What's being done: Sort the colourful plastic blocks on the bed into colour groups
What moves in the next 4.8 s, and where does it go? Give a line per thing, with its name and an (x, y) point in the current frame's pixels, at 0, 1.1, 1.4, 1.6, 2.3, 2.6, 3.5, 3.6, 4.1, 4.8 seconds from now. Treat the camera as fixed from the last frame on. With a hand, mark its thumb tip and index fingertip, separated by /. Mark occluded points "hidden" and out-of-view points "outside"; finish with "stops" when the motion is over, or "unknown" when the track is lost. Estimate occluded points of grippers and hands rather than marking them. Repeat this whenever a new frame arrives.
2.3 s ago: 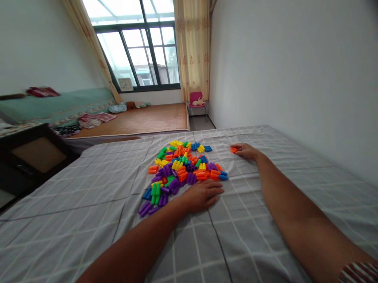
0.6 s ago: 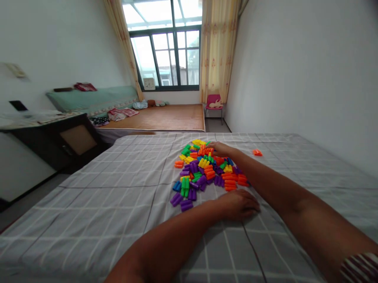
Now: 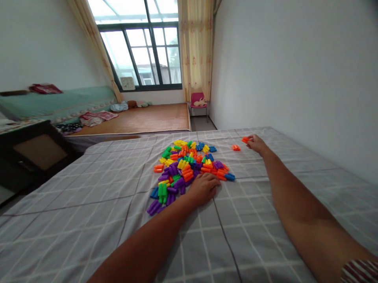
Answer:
orange plastic block: (246, 140) (241, 149) (243, 152) stops
blue plastic block: (210, 157) (210, 157) (210, 157) (210, 157) (210, 157) (220, 163) (216, 163) (216, 162) (232, 139) (228, 144)
left hand: (216, 189)/(222, 186) (217, 187)/(222, 186) (216, 187)/(221, 185) (213, 184)/(218, 183) (183, 168)/(183, 163) (172, 160)/(171, 157) (164, 160)/(167, 157) (161, 160)/(164, 158) (165, 164)/(169, 161) (165, 164)/(169, 162)
right hand: (244, 143)/(242, 139) (235, 154)/(233, 148) (238, 146)/(238, 148) (226, 147)/(223, 145) (216, 159)/(213, 156) (218, 166)/(212, 162) (219, 166)/(213, 160) (219, 164)/(213, 159) (232, 143)/(231, 138) (237, 152)/(235, 148)

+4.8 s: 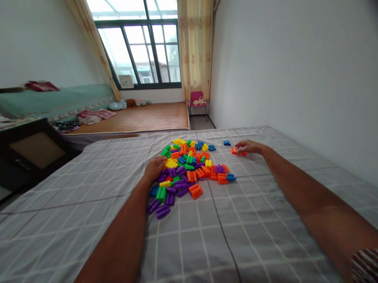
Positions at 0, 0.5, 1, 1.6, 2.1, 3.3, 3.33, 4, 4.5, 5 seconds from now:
orange plastic block: hidden hidden hidden hidden hidden (222, 152) (226, 147) (248, 151) stops
orange plastic block: hidden hidden hidden hidden hidden (205, 165) (205, 163) (225, 150) stops
left hand: (164, 162)/(168, 161) (164, 162)/(168, 161) (165, 159)/(168, 161) (166, 159)/(169, 163) (165, 165)/(169, 161) (204, 163)/(202, 160) (206, 164)/(202, 160) (221, 155)/(221, 146) stops
right hand: (236, 151)/(234, 148) (242, 155)/(239, 148) (217, 154)/(211, 150) (188, 161)/(184, 162) (200, 162)/(197, 159) (223, 154)/(224, 150) (226, 152)/(226, 148) (249, 154)/(247, 149) (246, 154)/(240, 146) (243, 155)/(239, 146)

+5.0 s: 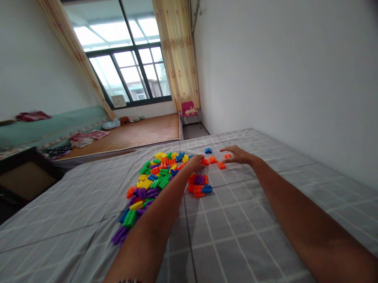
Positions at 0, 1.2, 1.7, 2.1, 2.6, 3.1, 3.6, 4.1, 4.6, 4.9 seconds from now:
blue plastic block: (180, 157) (180, 157) (180, 157) (180, 157) (181, 156) (198, 144) (216, 151) stops
blue plastic block: hidden hidden hidden hidden hidden (179, 159) (179, 159) (178, 157) (218, 144) (225, 151)
left hand: (204, 166)/(204, 158) (208, 165)/(209, 157) (197, 155)/(196, 150) (172, 171)/(176, 168) (167, 184)/(173, 179) (163, 182)/(167, 179) (165, 173)/(169, 171) (168, 171)/(170, 168) stops
right hand: (225, 163)/(220, 153) (225, 161)/(222, 156) (226, 156)/(224, 153) (208, 162)/(204, 162) (184, 160)/(180, 155) (201, 149)/(198, 144) (222, 153)/(215, 149) (178, 161)/(176, 157) (216, 146)/(217, 144) (223, 150)/(223, 148)

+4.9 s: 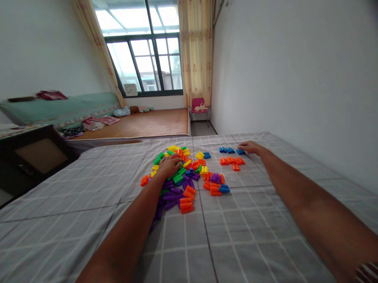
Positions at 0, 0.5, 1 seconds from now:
right hand: (237, 150)/(237, 149) (233, 152)/(233, 146) (218, 152)/(216, 144)

